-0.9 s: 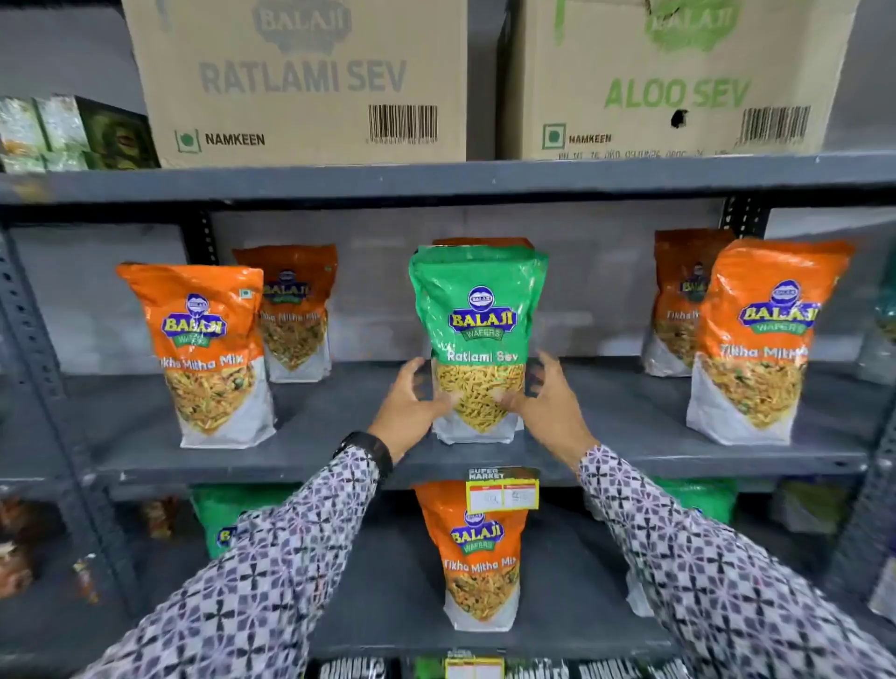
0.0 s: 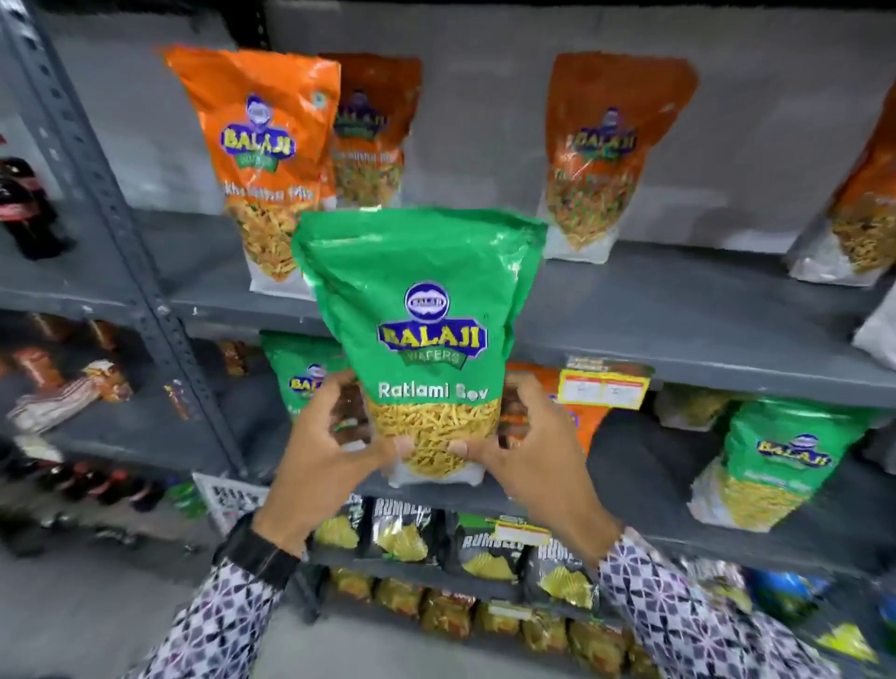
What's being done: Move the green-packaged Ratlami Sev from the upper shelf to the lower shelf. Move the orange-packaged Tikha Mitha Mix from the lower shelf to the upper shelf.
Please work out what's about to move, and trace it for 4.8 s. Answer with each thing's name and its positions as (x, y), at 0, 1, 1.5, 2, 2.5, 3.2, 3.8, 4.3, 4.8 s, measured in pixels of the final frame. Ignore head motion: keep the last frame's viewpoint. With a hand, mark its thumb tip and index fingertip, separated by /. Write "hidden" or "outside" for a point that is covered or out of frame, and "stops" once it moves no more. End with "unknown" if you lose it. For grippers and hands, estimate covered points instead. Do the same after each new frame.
green Ratlami Sev pouch: (427, 347) (424, 401) (444, 419) stops
orange Tikha Mitha Mix pouch: (577, 420) (577, 420) (577, 420) (549, 438) (556, 518) (648, 154) (606, 197) (611, 200) (601, 266)
left hand: (417, 447)/(380, 380) (420, 456)/(395, 425) (490, 497)/(478, 473) (525, 484)/(518, 474) (515, 564)/(514, 557) (576, 270)/(587, 241) (563, 266)/(571, 242) (574, 268)/(571, 245) (470, 327)/(464, 300)
right hand: (449, 446)/(481, 393) (445, 459)/(460, 425) (560, 501)/(563, 492) (559, 491)/(578, 465) (562, 584)/(585, 542) (657, 287)/(685, 242) (623, 272)/(636, 247) (635, 274)/(644, 249) (602, 350)/(610, 332)

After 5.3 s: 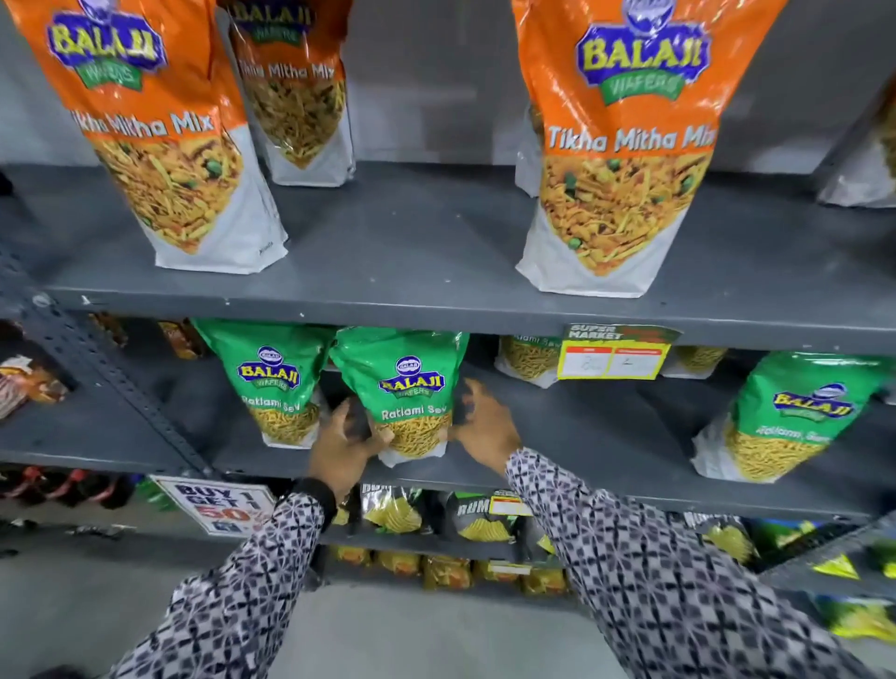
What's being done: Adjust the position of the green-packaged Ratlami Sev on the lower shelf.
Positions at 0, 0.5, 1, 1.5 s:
green Ratlami Sev pouch: (407, 392) (436, 393) (533, 401) (535, 408)
left hand: (395, 435)/(355, 403) (426, 430)/(416, 417) (509, 445)/(497, 411) (506, 451)/(500, 426)
right hand: (436, 442)/(464, 382) (459, 435)/(467, 401) (556, 442)/(562, 417) (556, 450)/(567, 430)

